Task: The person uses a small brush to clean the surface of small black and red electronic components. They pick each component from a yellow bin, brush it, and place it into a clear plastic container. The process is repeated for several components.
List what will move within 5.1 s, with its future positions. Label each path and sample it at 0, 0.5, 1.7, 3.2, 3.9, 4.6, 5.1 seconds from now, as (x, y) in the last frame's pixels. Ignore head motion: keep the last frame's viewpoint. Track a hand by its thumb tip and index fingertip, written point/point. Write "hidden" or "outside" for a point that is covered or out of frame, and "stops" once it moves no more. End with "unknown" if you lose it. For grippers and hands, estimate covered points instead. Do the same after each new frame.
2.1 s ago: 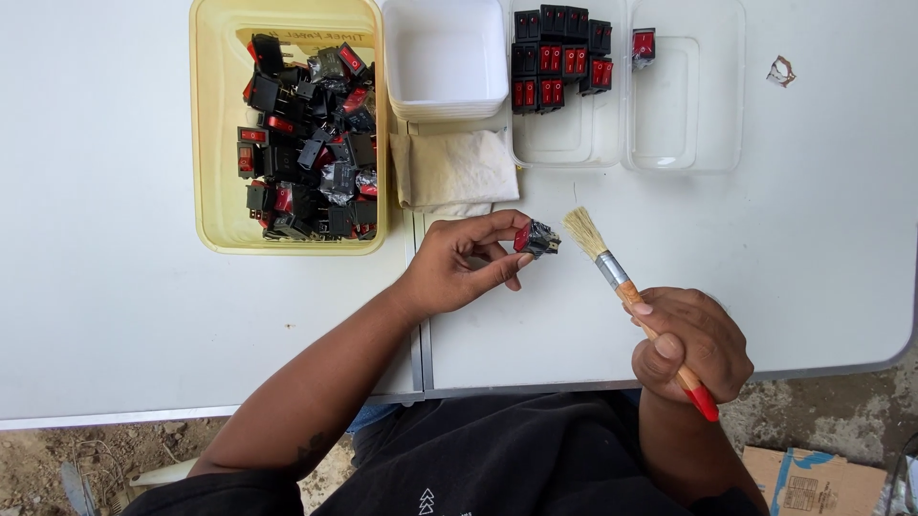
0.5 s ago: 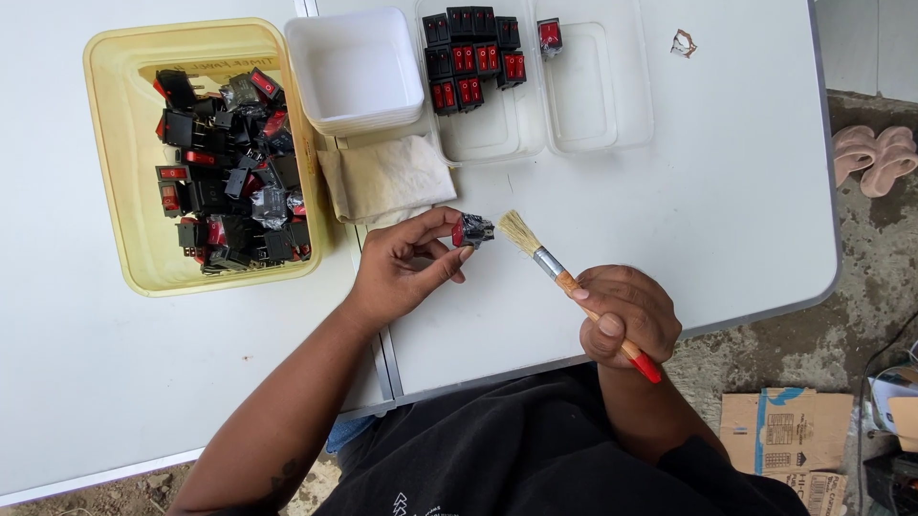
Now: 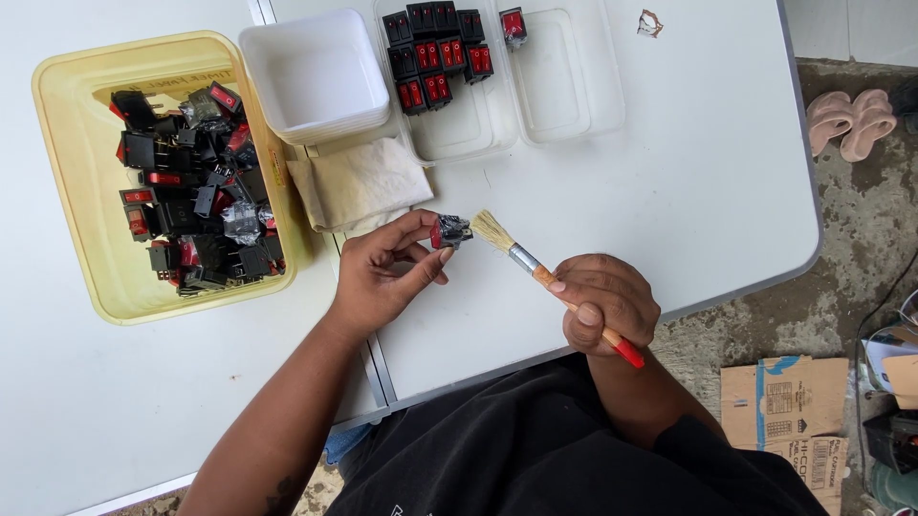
wooden paintbrush with red tip: (555, 285) (561, 276) (565, 261) (577, 233) (574, 236) (572, 249) (558, 306)
right hand: (588, 311)/(561, 294) (602, 276)/(569, 276) (604, 252)/(573, 256) (605, 214)/(582, 228) (596, 219)/(577, 229) (592, 237)/(574, 243) (594, 305)/(567, 302)

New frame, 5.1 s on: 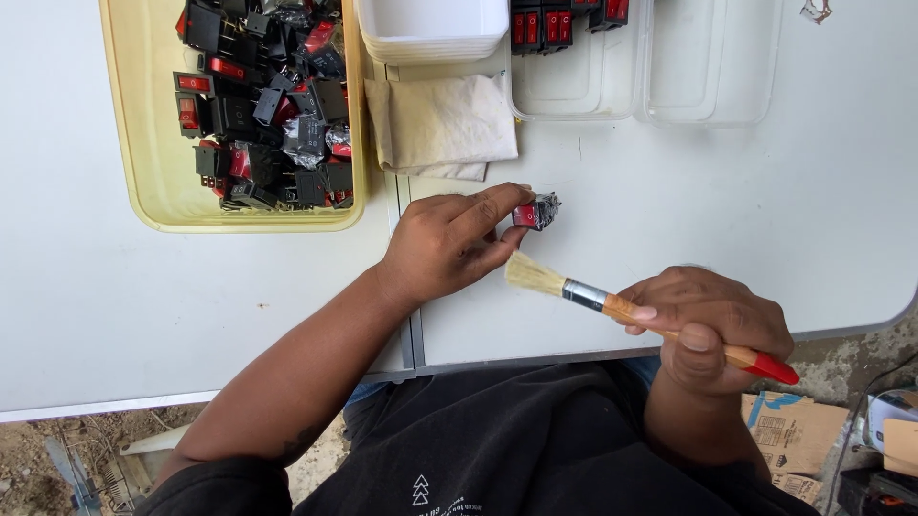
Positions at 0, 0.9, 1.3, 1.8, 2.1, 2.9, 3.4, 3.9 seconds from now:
wooden paintbrush with red tip: (645, 317) (654, 269) (645, 284) (650, 270) (653, 278) (676, 240) (649, 285) (668, 239)
right hand: (697, 329)/(655, 314) (692, 266)/(661, 267) (678, 284)/(644, 274) (705, 270)/(666, 274) (697, 269)/(660, 271) (728, 227)/(681, 236) (698, 273)/(659, 276) (713, 223)/(675, 232)

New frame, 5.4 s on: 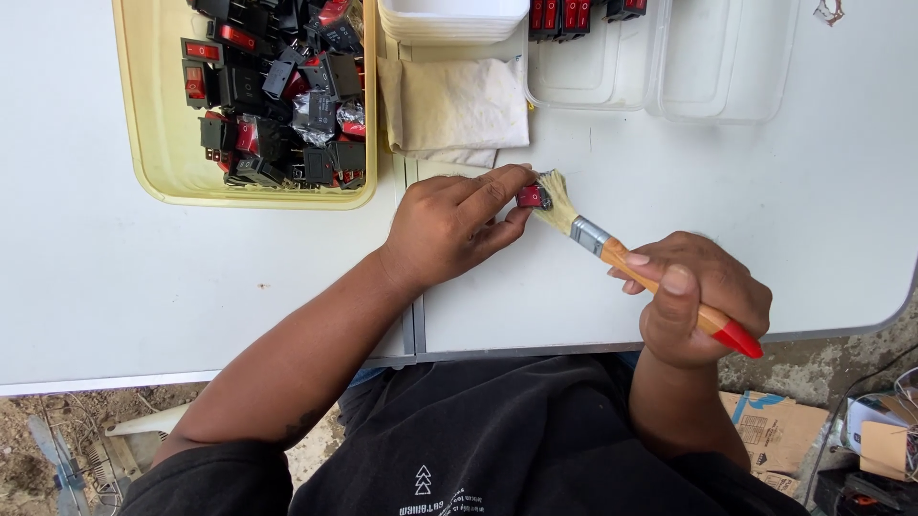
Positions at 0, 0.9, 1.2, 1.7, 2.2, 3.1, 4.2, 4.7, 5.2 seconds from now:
wooden paintbrush with red tip: (644, 268) (666, 250) (660, 258) (669, 272) (682, 246) (673, 294) (658, 252) (669, 247) (662, 263)
right hand: (676, 263)/(641, 262) (718, 238)/(672, 245) (706, 246)/(669, 255) (730, 252)/(669, 269) (740, 226)/(687, 241) (739, 279)/(675, 285) (701, 241)/(667, 247) (706, 223)/(666, 232) (702, 245)/(666, 253)

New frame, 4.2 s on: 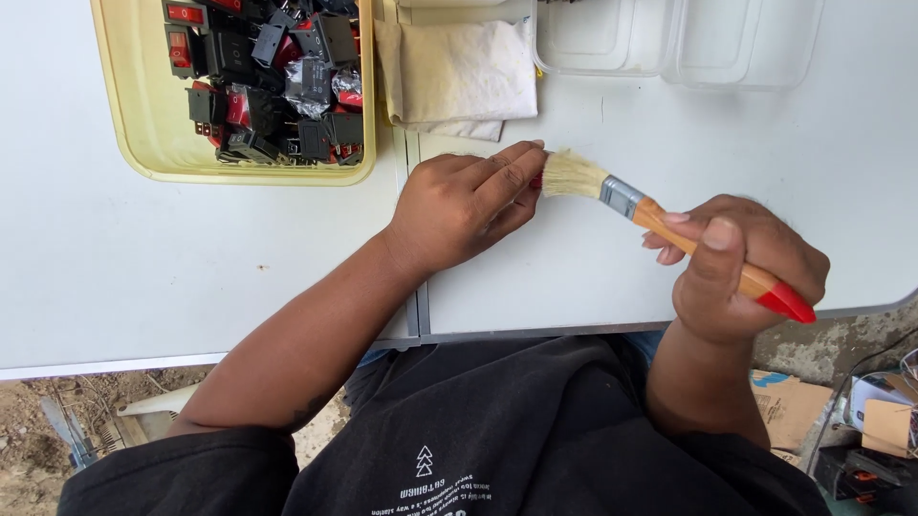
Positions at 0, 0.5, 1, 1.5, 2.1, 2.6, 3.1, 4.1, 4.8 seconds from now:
black and red rocker switch: (539, 178) (550, 173) (541, 174) (549, 172) (549, 171) (547, 172) (551, 171) (549, 136) (518, 133)
wooden paintbrush with red tip: (674, 229) (686, 224) (679, 241) (679, 206) (690, 210) (690, 224) (681, 278) (724, 220) (706, 238)
left hand: (526, 175)/(541, 156) (522, 179)/(541, 156) (526, 174)/(540, 158) (529, 181)/(540, 155) (524, 179)/(537, 152) (527, 178)/(538, 151) (519, 184)/(539, 155) (531, 169)/(537, 118) (517, 153)/(493, 125)
right hand: (722, 218)/(684, 224) (728, 198)/(683, 209) (724, 222)/(683, 231) (713, 181)/(679, 194) (741, 193)/(694, 197) (733, 199)/(681, 211) (735, 270)/(690, 272) (798, 204)/(726, 222) (767, 218)/(708, 225)

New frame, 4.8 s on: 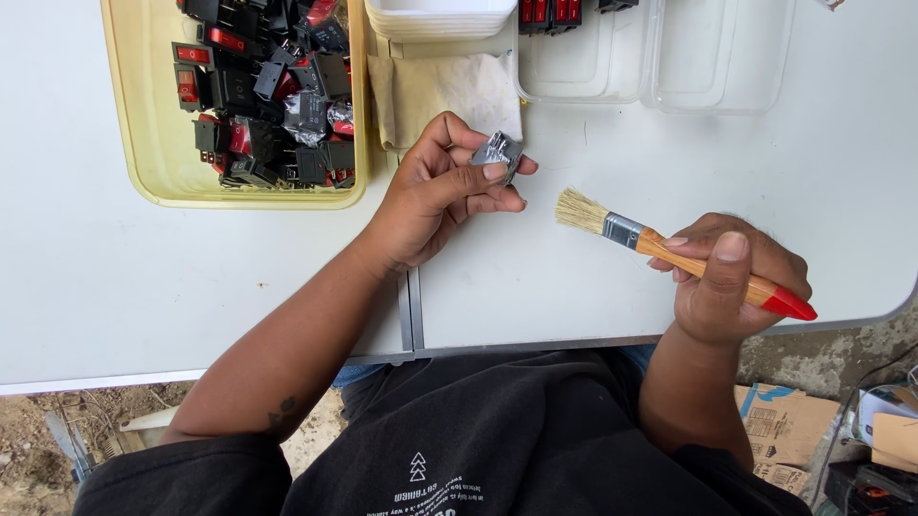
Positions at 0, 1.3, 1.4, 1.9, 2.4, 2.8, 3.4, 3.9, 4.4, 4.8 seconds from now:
black and red rocker switch: (499, 156) (481, 168) (483, 169) (482, 161) (491, 176) (491, 174) (492, 203) (500, 206) (500, 207) (504, 221)
wooden paintbrush with red tip: (681, 254) (662, 248) (638, 253) (551, 273) (579, 255) (661, 250) (668, 264) (663, 260) (669, 252) (659, 240)
left hand: (498, 175)/(475, 150) (458, 126)/(509, 188) (460, 127)/(507, 184) (461, 127)/(506, 186) (482, 138)/(475, 199) (471, 148)/(480, 194) (492, 232)/(476, 204) (502, 234)/(488, 200) (500, 222)/(480, 207) (499, 200)/(497, 221)
right hand: (735, 234)/(684, 241) (728, 233)/(665, 235) (690, 245)/(648, 236) (544, 287)/(543, 276) (580, 262)/(577, 261) (728, 254)/(674, 243) (735, 247)/(675, 258) (729, 234)/(663, 254) (741, 220)/(674, 250) (712, 208)/(661, 232)

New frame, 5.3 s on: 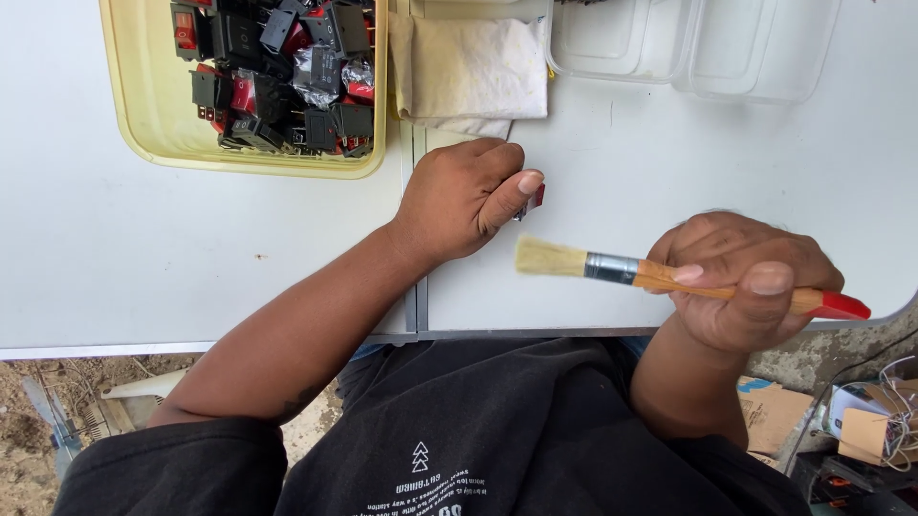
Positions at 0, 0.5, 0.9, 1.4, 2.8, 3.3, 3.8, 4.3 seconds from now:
wooden paintbrush with red tip: (688, 281) (690, 239) (691, 236) (704, 278) (681, 214) (682, 225) (691, 270) (679, 198)
left hand: (530, 175)/(522, 200) (528, 169)/(509, 196) (528, 168)/(516, 201) (526, 169)/(512, 201) (524, 176)/(508, 204) (527, 174)/(496, 200) (522, 174)/(503, 198) (520, 174)/(508, 200)
right hand: (767, 267)/(697, 274) (758, 212)/(686, 230) (757, 207)/(689, 220) (796, 259)/(717, 268) (720, 182)/(671, 203) (732, 194)/(675, 215) (762, 242)/(696, 265) (709, 170)/(670, 183)

